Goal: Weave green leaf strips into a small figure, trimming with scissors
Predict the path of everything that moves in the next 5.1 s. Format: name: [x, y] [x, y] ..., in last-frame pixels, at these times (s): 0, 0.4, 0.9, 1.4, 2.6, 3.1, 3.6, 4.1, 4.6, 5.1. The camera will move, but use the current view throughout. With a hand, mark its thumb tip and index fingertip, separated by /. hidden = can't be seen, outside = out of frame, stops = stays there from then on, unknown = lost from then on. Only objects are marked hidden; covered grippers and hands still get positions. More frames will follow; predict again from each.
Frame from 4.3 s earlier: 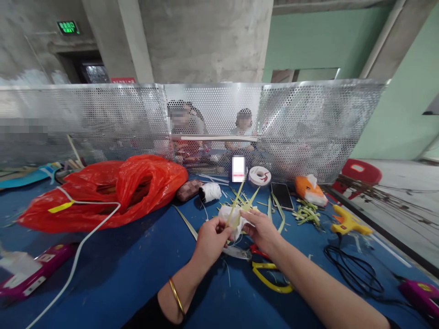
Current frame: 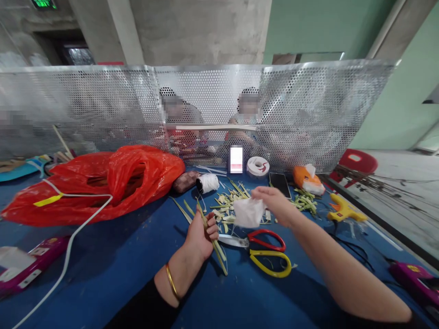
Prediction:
white tissue: [248, 212] [281, 213] [262, 201] [231, 224] [261, 193] [238, 217] [235, 245] [259, 246] [272, 211] [255, 233]
bunch of green leaf strips: [211, 236] [213, 236] [215, 233] [214, 232] [216, 231] [215, 227] [205, 222] [189, 218] [210, 231] [205, 225]
curved green leaf strip: hidden [274, 194] [255, 176] [228, 193] [239, 214] [237, 188] [220, 216] hidden hidden hidden
straight pale green leaf strip: [266, 203] [266, 203] [266, 203] [266, 203] [266, 203] [266, 203] [266, 203] [266, 203] [265, 196] [225, 210]
left hand: [200, 206]/[212, 214] [224, 210]/[221, 216] [231, 210]/[232, 215] [236, 216]/[232, 221] [238, 225]/[235, 226] [238, 221]/[233, 223] [223, 203]/[221, 209] [185, 188]/[187, 195] [215, 202]/[217, 210] [225, 204]/[221, 212]
right hand: [252, 193]/[251, 202] [277, 200]/[282, 205] [256, 187]/[260, 193] [229, 209]/[233, 213] [254, 188]/[254, 189] [233, 210]/[231, 212] [231, 240]/[234, 243] [249, 236]/[252, 239] [265, 205]/[270, 207] [242, 223]/[245, 224]

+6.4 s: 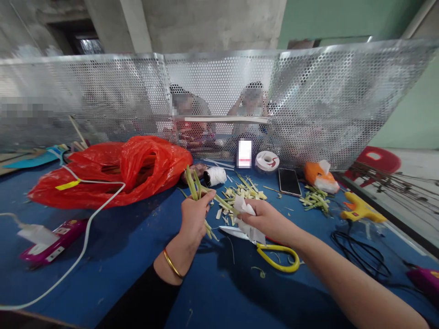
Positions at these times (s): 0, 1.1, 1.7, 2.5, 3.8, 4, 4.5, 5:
white tissue: [248, 219] [255, 202] [271, 194] stops
bunch of green leaf strips: [198, 201] [230, 223] [231, 223] [237, 224] [245, 244] [243, 242] [243, 237] [223, 202]
left hand: [218, 191]/[213, 193] [246, 217]/[241, 227] [252, 214]/[250, 222] [240, 199]/[254, 221] [249, 211]/[270, 248] [245, 205]/[266, 237] [248, 211]/[259, 220] [228, 193]/[231, 196]
right hand: [238, 216]/[239, 218] [250, 191]/[251, 195] [239, 201]/[240, 203] [244, 196]/[245, 198] [245, 201]/[243, 200] [245, 199]/[248, 202] [247, 195]/[250, 199] [238, 209]/[237, 209]

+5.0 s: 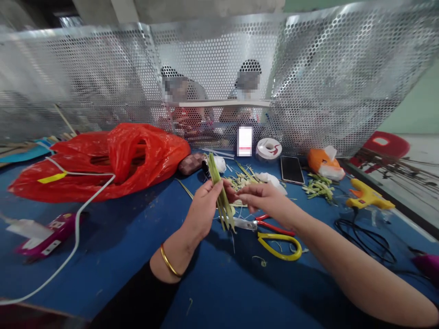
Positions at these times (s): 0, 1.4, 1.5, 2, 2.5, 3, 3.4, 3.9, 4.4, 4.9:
bunch of green leaf strips: [221, 192] [235, 196] [235, 196] [240, 198] [244, 198] [247, 197] [250, 202] [252, 214] [249, 212] [259, 204]
left hand: [226, 182]/[230, 186] [243, 195]/[246, 192] [243, 194]/[246, 190] [255, 207]/[253, 201] [252, 210]/[255, 210] [257, 209]/[258, 211] [262, 212]/[260, 217] [257, 206]/[262, 217] [258, 208]/[258, 220] [244, 197]/[263, 216]
right hand: [237, 199]/[236, 200] [241, 237]/[244, 229] [241, 234]/[241, 229] [252, 239]/[252, 230] [253, 225]/[252, 222] [259, 214]/[251, 208] [247, 199]/[244, 197] [253, 184]/[254, 186] [254, 183]/[256, 185] [274, 170]/[276, 171]

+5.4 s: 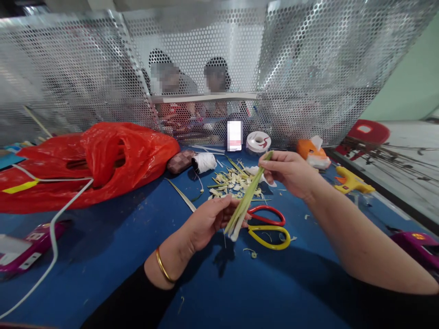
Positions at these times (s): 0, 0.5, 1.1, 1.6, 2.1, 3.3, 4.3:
bunch of green leaf strips: [246, 199] [216, 228] [214, 232] [215, 234] [212, 231] [214, 228] [223, 235]
left hand: [234, 195]/[248, 207] [231, 196]/[235, 202] [233, 202]/[233, 203] [231, 198]/[235, 202] [230, 200]/[230, 203] [229, 196]/[228, 198] [233, 200]/[234, 203]
right hand: [256, 166]/[259, 166] [227, 191]/[230, 193] [228, 193]/[230, 194] [228, 192]/[230, 194] [225, 196]/[226, 195] [229, 195]/[231, 194] [227, 196]/[235, 199]

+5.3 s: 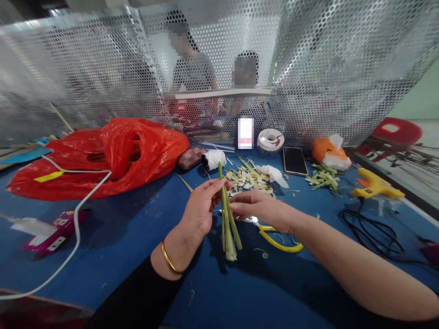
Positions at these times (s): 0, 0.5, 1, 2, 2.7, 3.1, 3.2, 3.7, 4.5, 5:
bunch of green leaf strips: [227, 215] [227, 214] [226, 214] [227, 213] [231, 215] [236, 227] [237, 229] [241, 234] [236, 235] [236, 238]
left hand: [228, 181]/[227, 183] [225, 180]/[224, 181] [225, 180]/[224, 183] [227, 183]/[227, 185] [232, 185]/[230, 187] [244, 193]/[241, 195] [245, 195]/[243, 196] [248, 194]/[251, 196] [247, 198]/[247, 199] [245, 199]/[246, 202]
right hand: [226, 207]/[229, 213] [223, 220]/[221, 218] [227, 214]/[227, 215] [229, 217]/[233, 214] [232, 208]/[234, 209] [238, 187]/[240, 189] [239, 187]/[242, 190] [240, 189]/[245, 192] [238, 189]/[243, 192] [241, 185]/[242, 188]

